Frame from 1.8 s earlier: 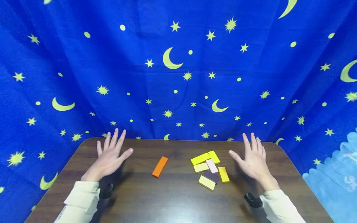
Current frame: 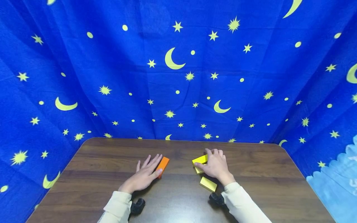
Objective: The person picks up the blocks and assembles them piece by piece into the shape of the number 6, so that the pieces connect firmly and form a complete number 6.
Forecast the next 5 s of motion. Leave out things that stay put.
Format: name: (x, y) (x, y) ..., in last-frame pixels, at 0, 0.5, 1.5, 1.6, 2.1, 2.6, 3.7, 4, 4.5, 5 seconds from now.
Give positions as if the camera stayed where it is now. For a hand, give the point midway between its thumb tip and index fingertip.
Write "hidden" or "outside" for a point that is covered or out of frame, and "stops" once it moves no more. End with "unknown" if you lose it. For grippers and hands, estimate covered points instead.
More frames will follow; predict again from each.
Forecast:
long bright yellow block: (201, 160) (201, 160) (199, 160) (199, 160) (197, 159) (191, 157) (180, 152) (177, 151) (174, 151) (174, 151)
right hand: (199, 158) (198, 161) (196, 162) (196, 163) (194, 162) (189, 157) (178, 153) (175, 152) (173, 151) (172, 150)

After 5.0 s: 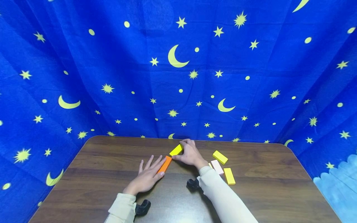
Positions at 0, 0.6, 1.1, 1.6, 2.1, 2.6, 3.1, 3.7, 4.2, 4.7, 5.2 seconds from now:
right hand: (175, 149) (177, 148) (175, 147) (175, 148) (179, 145) (191, 141) (207, 141) (219, 148) (216, 155) stops

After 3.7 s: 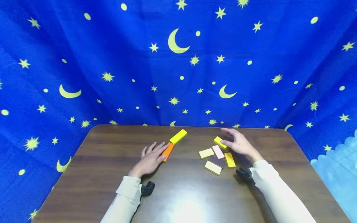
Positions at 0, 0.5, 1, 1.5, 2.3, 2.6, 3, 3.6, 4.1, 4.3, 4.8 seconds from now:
short bright yellow block: (220, 142) (220, 142) (220, 142) (221, 142) (222, 141) (220, 139) (213, 141) (203, 151) (190, 160) (186, 163) (172, 170)
right hand: (220, 135) (217, 142) (218, 142) (218, 143) (219, 142) (218, 140) (211, 143) (200, 153) (186, 162) (182, 164) (169, 172)

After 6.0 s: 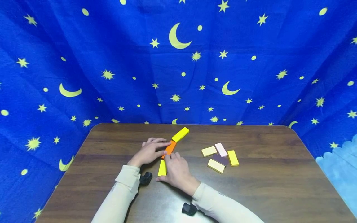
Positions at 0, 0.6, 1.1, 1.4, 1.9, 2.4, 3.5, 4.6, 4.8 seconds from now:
right hand: (159, 169) (161, 171) (161, 171) (161, 171) (166, 171) (177, 163) (205, 145) (207, 150) (207, 151)

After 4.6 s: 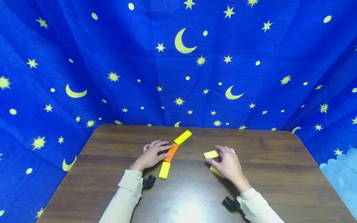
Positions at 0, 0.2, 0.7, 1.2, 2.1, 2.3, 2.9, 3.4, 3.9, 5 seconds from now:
pale yellow block: (211, 154) (211, 154) (211, 155) (211, 155) (210, 154) (208, 154) (201, 157) (194, 161) (188, 164) (179, 161)
right hand: (210, 154) (209, 154) (208, 155) (208, 155) (208, 155) (206, 155) (199, 158) (192, 162) (185, 165) (177, 163)

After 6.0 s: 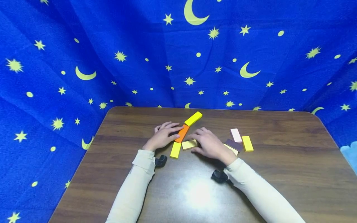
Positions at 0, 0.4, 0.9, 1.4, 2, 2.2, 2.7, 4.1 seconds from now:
right hand: (187, 144) (187, 146) (188, 145) (189, 146) (187, 147) (189, 146) (198, 142) (231, 129)

